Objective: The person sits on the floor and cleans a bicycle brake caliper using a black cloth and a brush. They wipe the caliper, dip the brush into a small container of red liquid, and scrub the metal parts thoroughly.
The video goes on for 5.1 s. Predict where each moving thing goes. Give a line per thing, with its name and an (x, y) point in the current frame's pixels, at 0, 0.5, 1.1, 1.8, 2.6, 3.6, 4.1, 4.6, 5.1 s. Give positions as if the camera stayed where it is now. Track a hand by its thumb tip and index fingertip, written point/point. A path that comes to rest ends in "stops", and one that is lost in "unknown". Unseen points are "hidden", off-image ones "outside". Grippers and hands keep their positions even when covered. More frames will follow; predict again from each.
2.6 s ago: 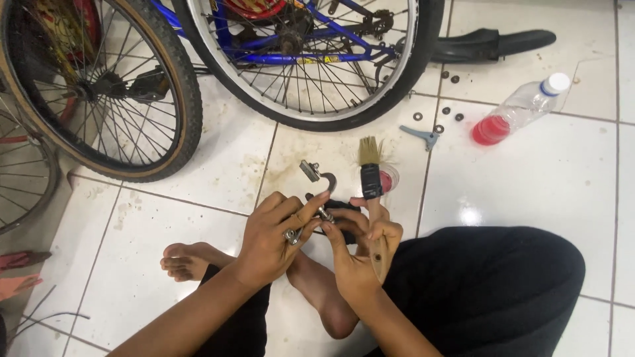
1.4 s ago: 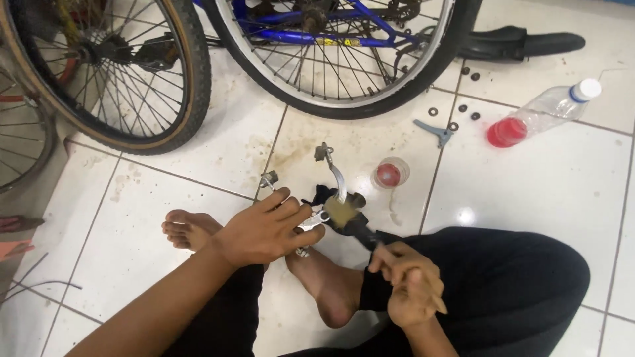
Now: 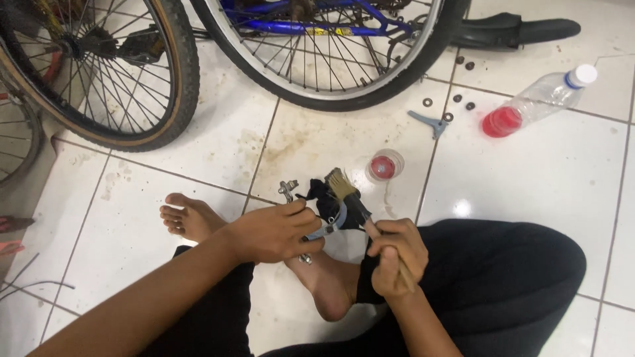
silver brake caliper: (317, 220) (324, 252) (324, 211) (298, 172) (313, 184) (319, 175) (318, 180) (312, 171) (312, 177)
wooden-handled brush: (367, 224) (377, 233) (405, 212) (353, 187) (338, 217) (329, 215) (343, 210) (332, 221) (348, 224)
left hand: (313, 241)/(324, 238) (336, 290)/(343, 270) (315, 237)/(333, 231) (274, 161)/(307, 154) (282, 176)/(312, 166) (287, 171)/(313, 163) (283, 171)/(314, 162) (281, 168)/(306, 159) (279, 172)/(305, 163)
right hand: (393, 242)/(369, 255) (420, 250)/(388, 266) (434, 230)/(407, 236) (365, 208)/(352, 209) (343, 241)/(335, 236) (338, 238)/(328, 236) (355, 226)/(342, 231) (342, 241)/(334, 243) (364, 242)/(351, 245)

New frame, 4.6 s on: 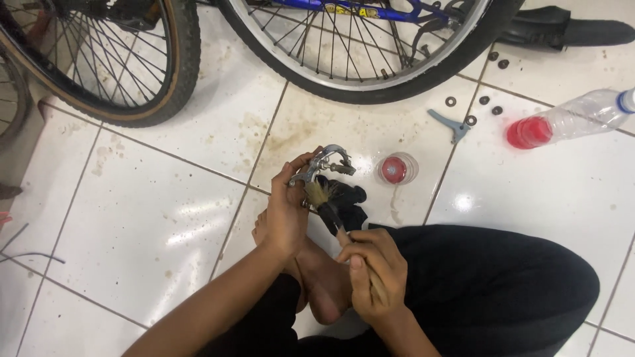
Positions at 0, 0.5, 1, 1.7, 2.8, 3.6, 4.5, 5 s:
silver brake caliper: (319, 171) (319, 175) (321, 182) (333, 185) (343, 183) (310, 176) (320, 173) (310, 147)
wooden-handled brush: (340, 233) (357, 236) (395, 214) (370, 177) (384, 174) (352, 222) (369, 230) (365, 223)
left hand: (286, 166)/(314, 155) (284, 170)/(313, 158) (287, 171)/(317, 161) (304, 178)/(334, 166) (317, 191)/(315, 225) (302, 179)/(296, 207) (310, 157)/(309, 193) (300, 155)/(309, 178)
right hand: (350, 258)/(340, 257) (373, 260)/(359, 260) (410, 248)/(394, 244) (350, 185)/(373, 216) (366, 183)/(384, 213) (381, 245)/(363, 258) (383, 259)/(371, 269) (378, 241)/(367, 254)

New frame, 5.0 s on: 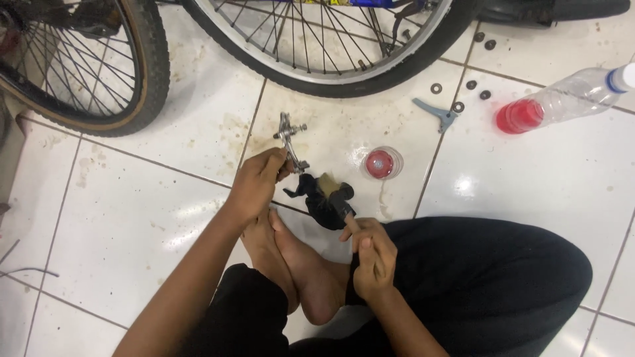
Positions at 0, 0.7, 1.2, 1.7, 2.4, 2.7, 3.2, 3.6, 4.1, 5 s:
silver brake caliper: (290, 143) (282, 151) (281, 153) (297, 168) (306, 177) (303, 175) (305, 177) (300, 173) (329, 183) (319, 173)
wooden-handled brush: (349, 219) (332, 216) (332, 216) (346, 222) (346, 225) (346, 223) (349, 224) (351, 222) (332, 219) (337, 230)
left hand: (280, 152)/(292, 175) (262, 169)/(272, 187) (258, 162)/(269, 183) (271, 177)/(280, 200) (282, 192)/(285, 199) (289, 194)/(290, 192) (298, 206)/(285, 201) (288, 191)/(278, 196) (298, 194)/(306, 218) (291, 190)/(293, 207)
right hand: (363, 237)/(353, 251) (339, 233)/(333, 242) (339, 234)/(333, 243) (357, 235)/(348, 248) (352, 239)/(345, 249) (357, 231)/(347, 255) (361, 230)/(350, 252) (361, 242)/(350, 257) (323, 245)/(322, 247) (335, 256)/(334, 255)

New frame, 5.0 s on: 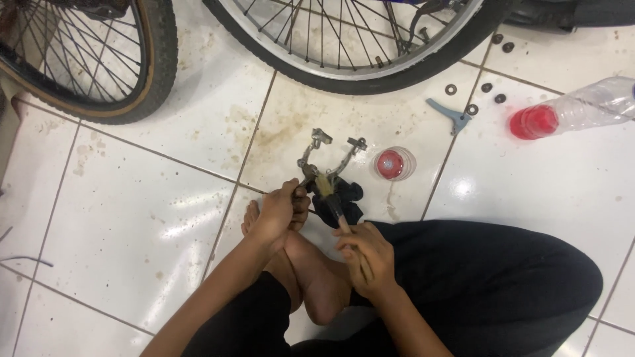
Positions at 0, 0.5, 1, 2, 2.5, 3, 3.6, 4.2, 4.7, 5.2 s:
silver brake caliper: (324, 164) (319, 160) (314, 170) (318, 174) (320, 169) (328, 174) (313, 176) (312, 174) stops
wooden-handled brush: (342, 221) (354, 210) (354, 210) (359, 208) (342, 222) (339, 218) (367, 207) (359, 212) (358, 214) (365, 230)
left hand: (295, 181)/(297, 197) (293, 180)/(292, 198) (294, 190)/(295, 208) (294, 192)/(298, 210) (295, 187)/(296, 204) (298, 197)/(272, 193) (294, 190)/(296, 209) (294, 189)/(294, 206) (293, 193)/(291, 210) (283, 189)/(281, 208)
right hand: (339, 247)/(338, 246) (360, 234)/(350, 237) (360, 223)/(349, 232) (361, 226)/(350, 233) (345, 248)/(339, 246) (341, 241)/(336, 241) (378, 220)/(361, 232) (373, 223)/(355, 234) (365, 230)/(355, 237) (375, 254)/(361, 250)

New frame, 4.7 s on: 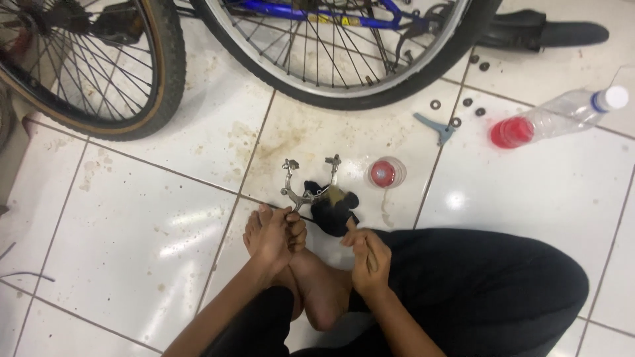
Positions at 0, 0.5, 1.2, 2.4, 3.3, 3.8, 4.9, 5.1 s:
silver brake caliper: (308, 187) (306, 182) (299, 243) (287, 192) (299, 163) (298, 159) (295, 159) (299, 162)
wooden-handled brush: (350, 224) (357, 237) outside outside (358, 175) (357, 166) (400, 142) (402, 150)
left hand: (288, 206)/(287, 223) (278, 202)/(277, 219) (206, 270)/(203, 324) (243, 203)/(253, 228) (264, 177)/(270, 176) (259, 173)/(265, 177) (254, 166)/(266, 185) (255, 166)/(268, 183)
right hand: (358, 239)/(349, 247) (367, 260)/(354, 257) outside outside (391, 206)/(364, 208) (368, 195)/(357, 195) (434, 132)/(395, 180) (424, 132)/(397, 183)

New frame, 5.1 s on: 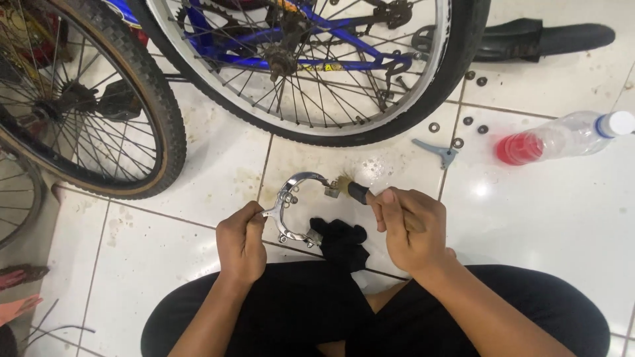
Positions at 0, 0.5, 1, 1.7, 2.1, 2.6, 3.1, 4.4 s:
silver brake caliper: (296, 205) (301, 203) (298, 189) (289, 188) (285, 185) (287, 186) (292, 187) (294, 209)
wooden-handled brush: (374, 200) (335, 215) (316, 224) (312, 245) (321, 244) (334, 252) (346, 251) (331, 219)
left hand: (256, 215)/(270, 227) (270, 217)/(276, 222) (271, 213)/(277, 218) (263, 208)/(270, 210) (257, 208)/(267, 210) (253, 209)/(269, 212) (257, 211)/(273, 213) (276, 220)/(275, 227)
right hand: (389, 187)/(375, 227) (345, 227)/(342, 241) (321, 242)/(323, 248) (318, 265)/(322, 273) (328, 268)/(330, 273) (341, 281)/(345, 280) (354, 271)/(358, 279) (334, 227)/(335, 238)

